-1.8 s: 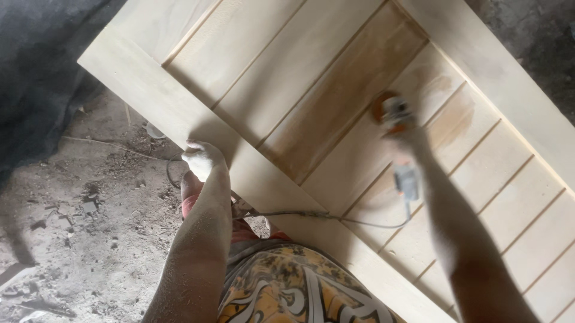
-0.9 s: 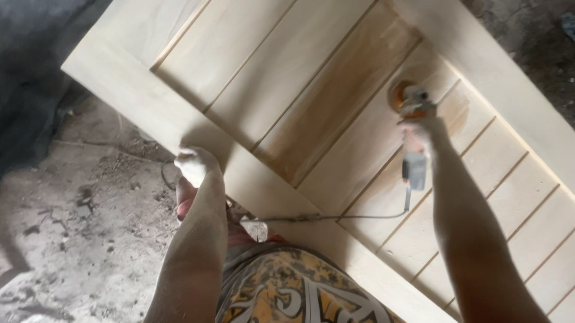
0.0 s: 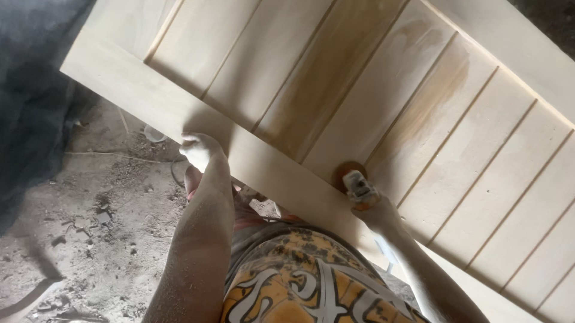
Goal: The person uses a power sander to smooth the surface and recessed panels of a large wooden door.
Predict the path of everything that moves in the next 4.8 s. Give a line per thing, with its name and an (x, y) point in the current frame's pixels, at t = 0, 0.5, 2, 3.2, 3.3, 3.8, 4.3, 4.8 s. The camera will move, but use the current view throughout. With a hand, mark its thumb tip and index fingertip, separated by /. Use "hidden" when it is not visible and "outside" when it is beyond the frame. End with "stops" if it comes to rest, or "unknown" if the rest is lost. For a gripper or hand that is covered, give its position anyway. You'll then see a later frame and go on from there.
orange and grey power sander: (367, 205) (336, 173) (361, 257) outside outside outside (167, 304) (165, 245)
left hand: (181, 134)/(190, 145) (183, 135)/(193, 144) (226, 232)/(218, 224) outside outside outside outside/(176, 313) (143, 279)/(168, 253)
right hand: (352, 209)/(360, 194) (330, 177)/(340, 166) (344, 259)/(351, 246) outside outside outside (246, 310)/(253, 298) (181, 292)/(189, 264)

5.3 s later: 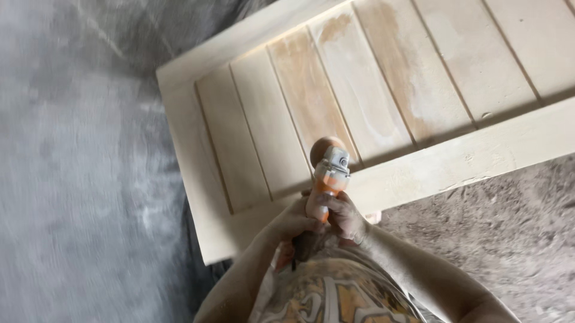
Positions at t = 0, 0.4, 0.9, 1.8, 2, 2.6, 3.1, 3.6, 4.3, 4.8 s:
orange and grey power sander: (325, 190) (326, 153) (324, 139) (315, 72) (305, 58) (293, 33) (309, 58) (307, 34) (297, 28) (309, 33)
left hand: (321, 227)/(327, 200) (310, 181)/(310, 154) (306, 160)/(306, 128) (295, 105)/(300, 73) (289, 90)/(293, 54) (276, 65)/(280, 29) (282, 84)/(294, 52) (286, 66)/(292, 32) (275, 57)/(281, 23) (285, 64)/(291, 29)
right hand: (319, 198)/(310, 192) (319, 155)/(319, 149) (321, 135)/(319, 133) (304, 70)/(304, 70) (296, 53)/(297, 54) (287, 30)/(287, 31) (299, 52)/(301, 53) (299, 31)/(299, 32) (291, 25)/(291, 28) (301, 30)/(301, 31)

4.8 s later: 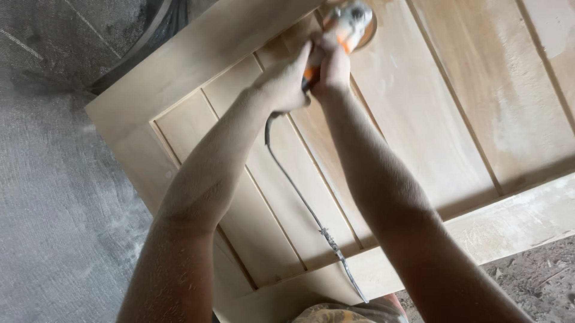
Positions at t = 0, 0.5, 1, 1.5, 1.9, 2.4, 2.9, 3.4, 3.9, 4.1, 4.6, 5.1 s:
orange and grey power sander: (333, 43) (353, 55) (359, 48) (361, 43) (354, 17) (403, 67) (351, 17) (328, 24) (409, 32) (398, 99) (363, 11) (370, 7)
left hand: (302, 103)/(303, 40) (312, 111)/(324, 50) (321, 100)/(337, 36) (333, 88)/(342, 43) (340, 65)/outside (357, 111)/(379, 52) (331, 63)/outside (302, 86)/(300, 12) (366, 90)/(383, 26) (356, 125)/(377, 82) (327, 78)/(337, 7) (335, 71)/(345, 1)
right hand: (318, 37)/(315, 35) (338, 49)/(334, 46) (347, 38)/(345, 30) (372, 16)/(365, 13) outside (391, 51)/(387, 48) outside/(347, 1) (312, 16)/(306, 15) (396, 24)/(386, 15) (386, 84)/(381, 80) (351, 5)/(344, 2) (358, 1)/outside

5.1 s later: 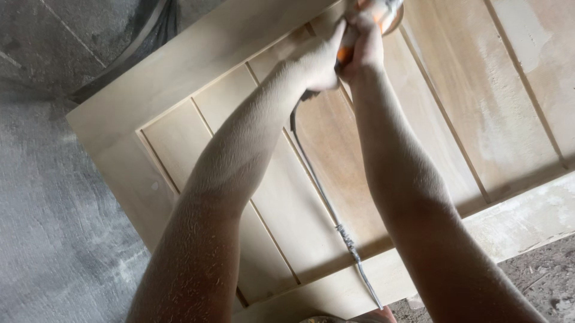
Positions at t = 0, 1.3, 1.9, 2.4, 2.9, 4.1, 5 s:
orange and grey power sander: (363, 25) (366, 88) (355, 101) (333, 82) (301, 52) (393, 215) (429, 132)
left hand: (330, 84)/(340, 19) (329, 147)/(352, 99) (311, 139)/(331, 89) (298, 129)/(311, 72) (278, 110)/(278, 50) (348, 243)/(372, 203) (383, 167)/(406, 119)
right hand: (351, 19)/(343, 17) (347, 77)/(339, 73) (341, 86)/(335, 83) (321, 71)/(316, 66) (295, 46)/(286, 43) (383, 208)/(377, 207) (414, 122)/(409, 120)

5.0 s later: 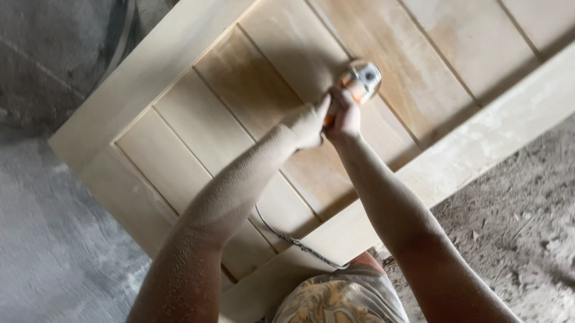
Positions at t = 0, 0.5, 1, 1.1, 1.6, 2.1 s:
orange and grey power sander: (348, 96) (294, 81) (382, 161) (364, 151) (270, 42) (327, 126)
left hand: (318, 133)/(327, 89) (293, 113)/(289, 66) (346, 186)/(362, 152) (334, 182)/(348, 146) (263, 97)/(247, 41) (307, 173)/(305, 125)

